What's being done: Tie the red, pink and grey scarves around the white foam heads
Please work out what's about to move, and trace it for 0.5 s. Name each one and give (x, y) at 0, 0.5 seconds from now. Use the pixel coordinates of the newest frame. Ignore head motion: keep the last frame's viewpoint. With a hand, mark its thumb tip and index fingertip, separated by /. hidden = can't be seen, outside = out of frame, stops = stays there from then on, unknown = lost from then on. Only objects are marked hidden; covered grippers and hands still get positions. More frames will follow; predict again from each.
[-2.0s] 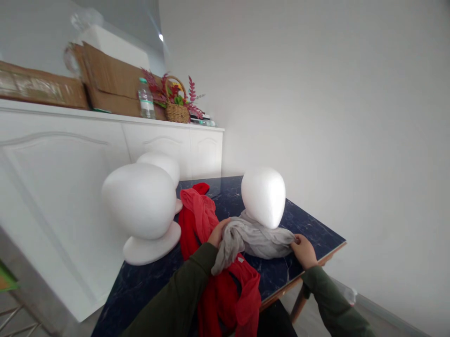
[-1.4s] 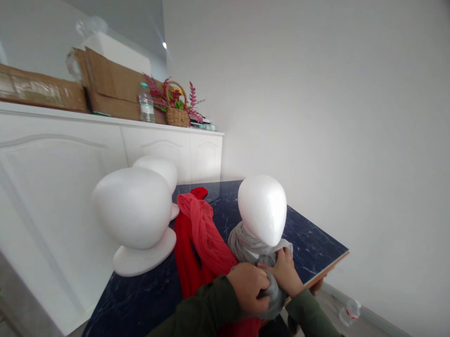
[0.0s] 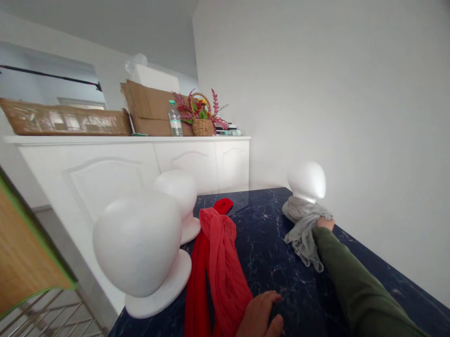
left hand: (279, 321)/(279, 298) (282, 325)/(285, 312)
right hand: (323, 218)/(327, 216) (315, 224)/(326, 223)

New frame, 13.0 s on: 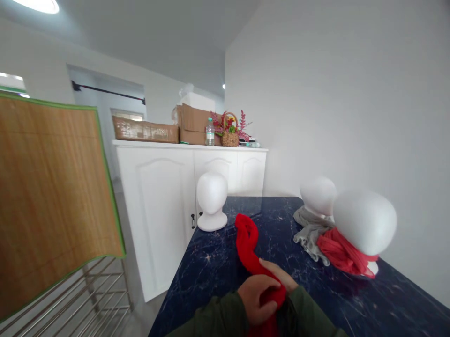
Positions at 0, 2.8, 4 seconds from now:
red scarf: (255, 264) (242, 332) (252, 230)
left hand: (268, 298)/(277, 285) (215, 229)/(213, 243) (227, 213)/(232, 212)
right hand: (260, 257)/(254, 264) outside/(258, 296) (305, 236)/(304, 233)

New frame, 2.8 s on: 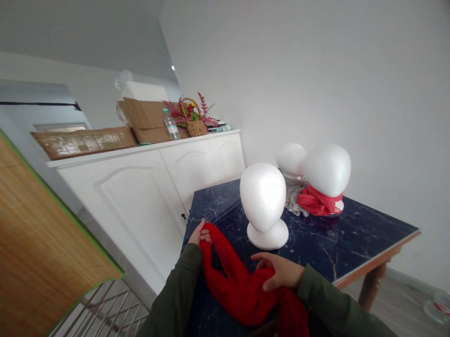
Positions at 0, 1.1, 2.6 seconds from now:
red scarf: (244, 291) (235, 209) (265, 247)
left hand: (201, 220)/(202, 233) (207, 202)/(211, 200) (247, 235)/(247, 235)
right hand: (267, 296)/(253, 260) (283, 200)/(282, 197) (291, 244)/(289, 242)

